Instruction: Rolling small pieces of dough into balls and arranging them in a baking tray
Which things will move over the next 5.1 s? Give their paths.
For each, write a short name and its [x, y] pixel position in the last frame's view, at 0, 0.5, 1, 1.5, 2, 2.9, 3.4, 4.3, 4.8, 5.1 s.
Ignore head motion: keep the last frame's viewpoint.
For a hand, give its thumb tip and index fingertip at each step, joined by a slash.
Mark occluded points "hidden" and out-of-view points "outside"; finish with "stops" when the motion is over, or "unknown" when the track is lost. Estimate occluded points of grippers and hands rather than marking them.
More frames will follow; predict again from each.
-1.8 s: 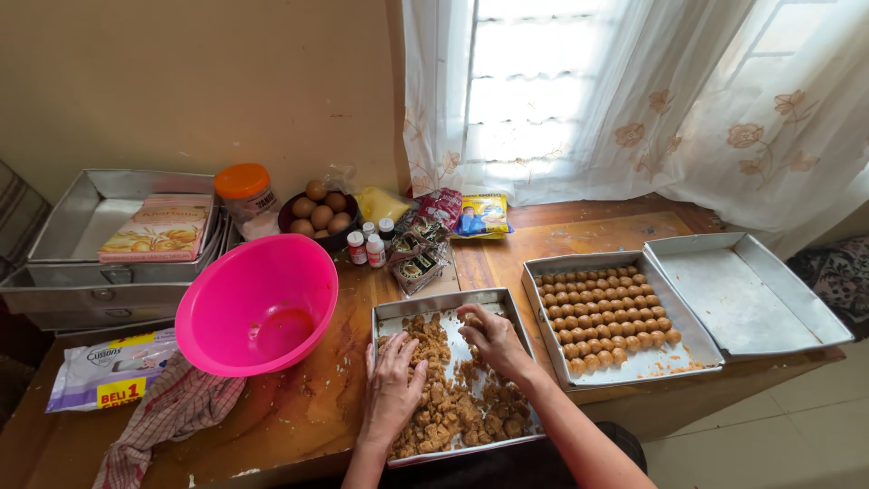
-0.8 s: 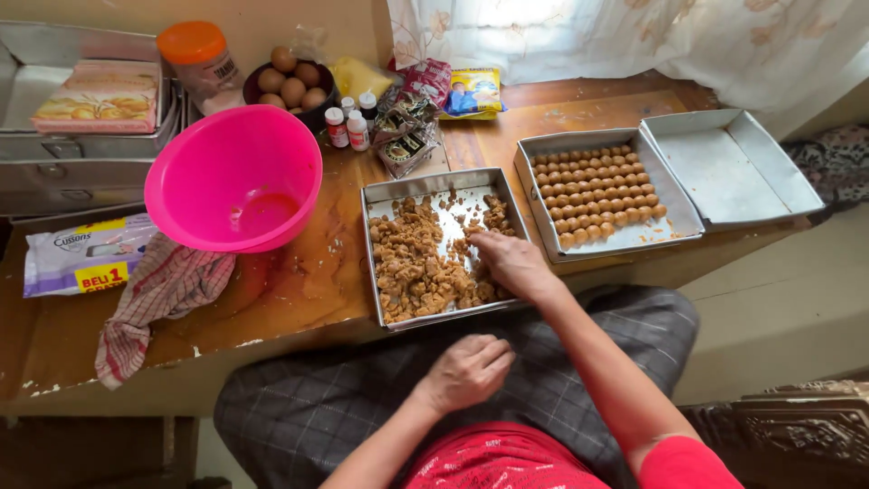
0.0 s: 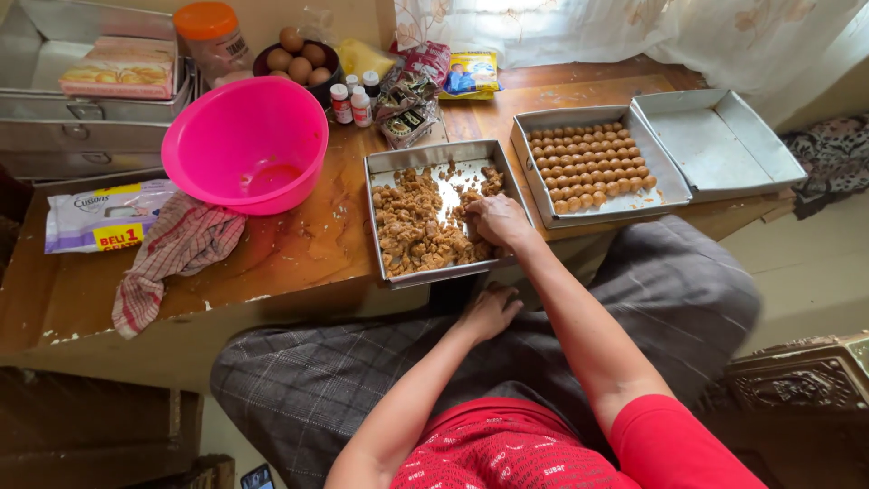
left hand: [519, 301]/[517, 295] [574, 329]/[562, 319] [510, 304]/[491, 308] [486, 312]/[466, 323] [480, 317]/[480, 314] [421, 122]/[427, 113] [415, 107]/[435, 115] [434, 117]/[433, 114] [432, 119]/[433, 118] [420, 115]/[426, 116]
right hand: [475, 217]/[467, 215] [472, 214]/[464, 215] [475, 208]/[467, 208] [466, 211]/[465, 211] [464, 197]/[465, 190] [428, 124]/[437, 138] [427, 136]/[427, 109] [428, 125]/[429, 110] [438, 121]/[436, 117] [444, 135]/[441, 140]

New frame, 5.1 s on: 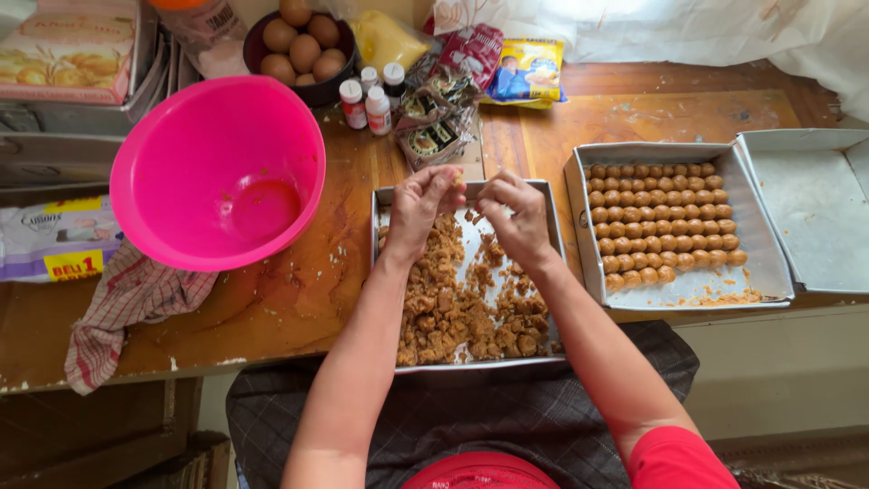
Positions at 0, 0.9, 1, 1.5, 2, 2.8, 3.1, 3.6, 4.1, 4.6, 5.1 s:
left hand: [450, 170]/[459, 168] [380, 165]/[471, 154] [388, 169]/[480, 156] [351, 169]/[438, 139] [352, 170]/[440, 141] [347, 169]/[436, 140] [341, 169]/[433, 138] [346, 168]/[432, 140] [363, 164]/[455, 146] [371, 162]/[464, 152] [365, 161]/[449, 147]
right hand: [479, 200]/[475, 206] [418, 259]/[414, 200] [418, 294]/[411, 203] [421, 312]/[410, 220] [417, 295]/[411, 199] [417, 292]/[412, 192] [433, 290]/[423, 201] [428, 280]/[425, 182] [422, 284]/[419, 186] [417, 303]/[407, 205] [445, 199]/[450, 166]

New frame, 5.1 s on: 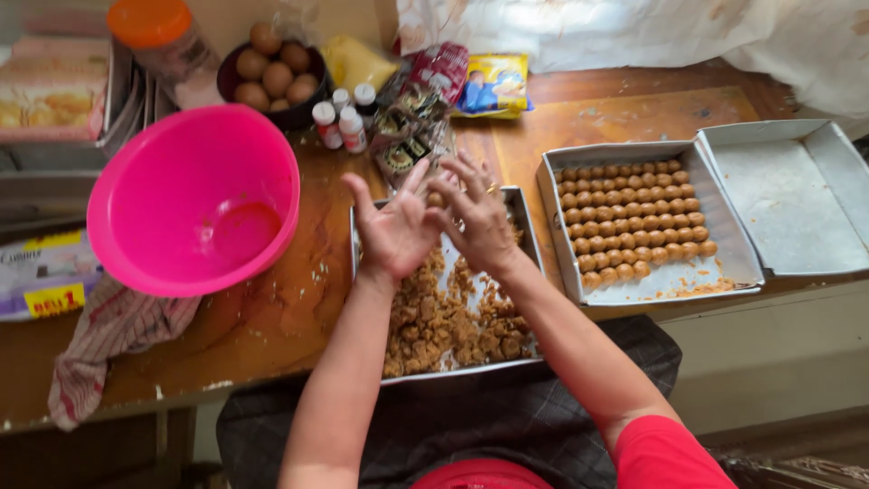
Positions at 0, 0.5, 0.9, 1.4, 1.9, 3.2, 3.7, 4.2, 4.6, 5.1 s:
small brown dough ball: [436, 198] [527, 215] [595, 228] [673, 242] [653, 264] [661, 272] stops
left hand: [344, 179]/[427, 161] [426, 182]/[444, 178] [435, 190]/[438, 177] [445, 192]/[444, 173] [445, 194]/[445, 177] [447, 216]/[447, 195] [436, 209]/[447, 193] [436, 207]/[444, 192] stops
right hand: [424, 211]/[427, 179] [429, 207]/[433, 179] [441, 196]/[439, 175] [661, 244]/[671, 239] [654, 267]/[658, 260] [460, 282]/[459, 277] [474, 206]/[454, 200] [450, 229]/[447, 249] [454, 229]/[459, 257] [456, 231]/[450, 244]

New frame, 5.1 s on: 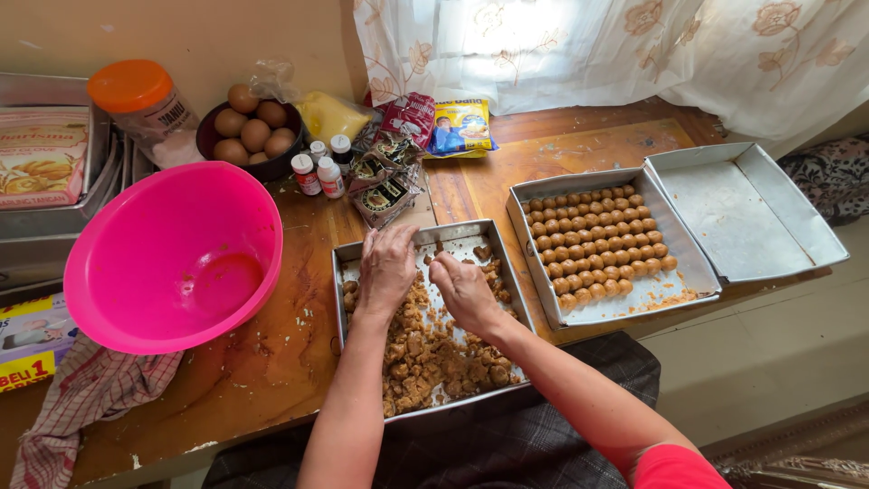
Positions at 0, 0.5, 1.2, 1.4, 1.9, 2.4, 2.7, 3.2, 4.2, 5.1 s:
small brown dough ball: hidden hidden hidden hidden hidden [460, 246] [454, 243] [449, 247] [437, 257] [436, 247]
left hand: [407, 241]/[417, 228] [408, 242]/[417, 227] [410, 245]/[414, 229] [410, 244]/[415, 228] [412, 245]/[415, 227] [414, 235]/[420, 222] [419, 233]/[424, 212] [434, 257]/[444, 262] [420, 243]/[441, 250] [433, 249]/[438, 238]
right hand: [432, 263]/[428, 277] [436, 262]/[442, 283] [436, 254]/[431, 262] [443, 257]/[442, 280] [438, 255]/[430, 250] [464, 239]/[450, 216] [447, 240]/[441, 232] [424, 275]/[435, 262] [427, 262]/[433, 243] [437, 254]/[439, 245]

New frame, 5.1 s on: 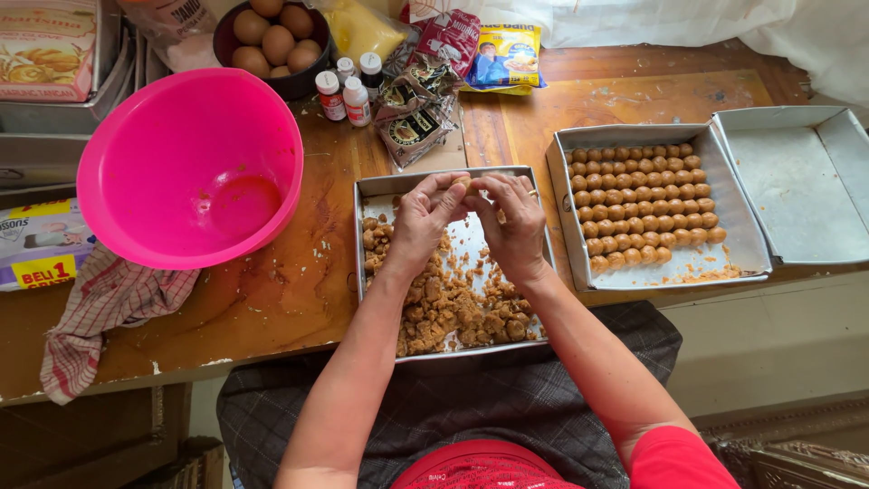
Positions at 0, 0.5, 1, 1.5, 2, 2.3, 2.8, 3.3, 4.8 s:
small brown dough ball: [464, 183] [444, 176] [450, 180] [456, 183] [462, 187] hidden hidden hidden hidden
left hand: [461, 186]/[467, 174] [437, 171]/[445, 163] [476, 197]/[477, 182] [460, 191]/[471, 183] [447, 183]/[463, 166] [436, 182]/[443, 159] [439, 192]/[439, 171] stops
right hand: [465, 192]/[470, 181] [478, 189]/[473, 190] [458, 199]/[461, 173] [450, 201]/[459, 182] [458, 197]/[457, 164] [477, 187]/[475, 175] [480, 186]/[467, 192] [468, 193]/[462, 187] [478, 186]/[469, 210]

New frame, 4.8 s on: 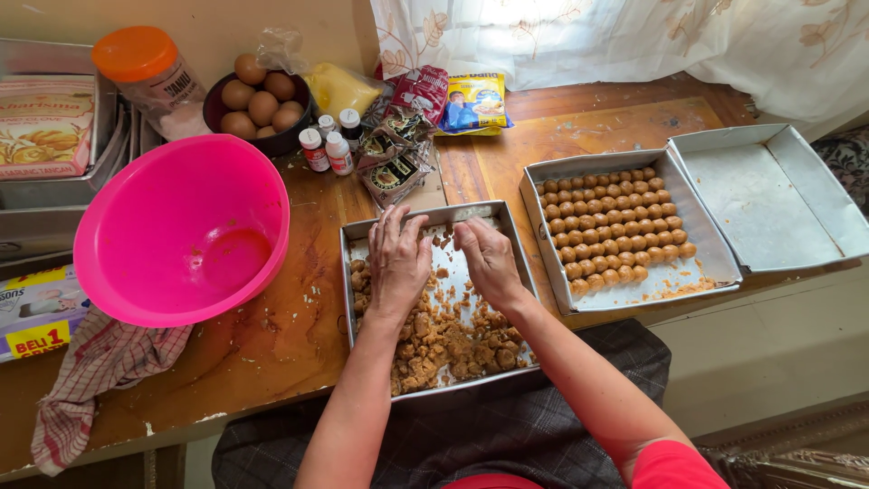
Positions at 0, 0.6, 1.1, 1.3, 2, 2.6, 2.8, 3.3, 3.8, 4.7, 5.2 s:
left hand: [425, 235]/[425, 217] [426, 236]/[425, 219] [425, 237]/[424, 221] [424, 236]/[424, 221] [426, 237]/[426, 222] [424, 235]/[422, 219] [420, 235]/[413, 201] [428, 235]/[399, 207] [428, 233]/[400, 205] [424, 228]/[402, 197] [425, 232]/[406, 200]
right hand: [459, 224]/[453, 246] [444, 235]/[442, 229] [455, 231]/[445, 225] [453, 228]/[447, 228] [446, 230]/[439, 227] [458, 222]/[449, 219] [451, 229]/[452, 228] [578, 212]/[574, 201] [684, 255]/[678, 243] [511, 289]/[494, 265] [468, 333]/[453, 289]

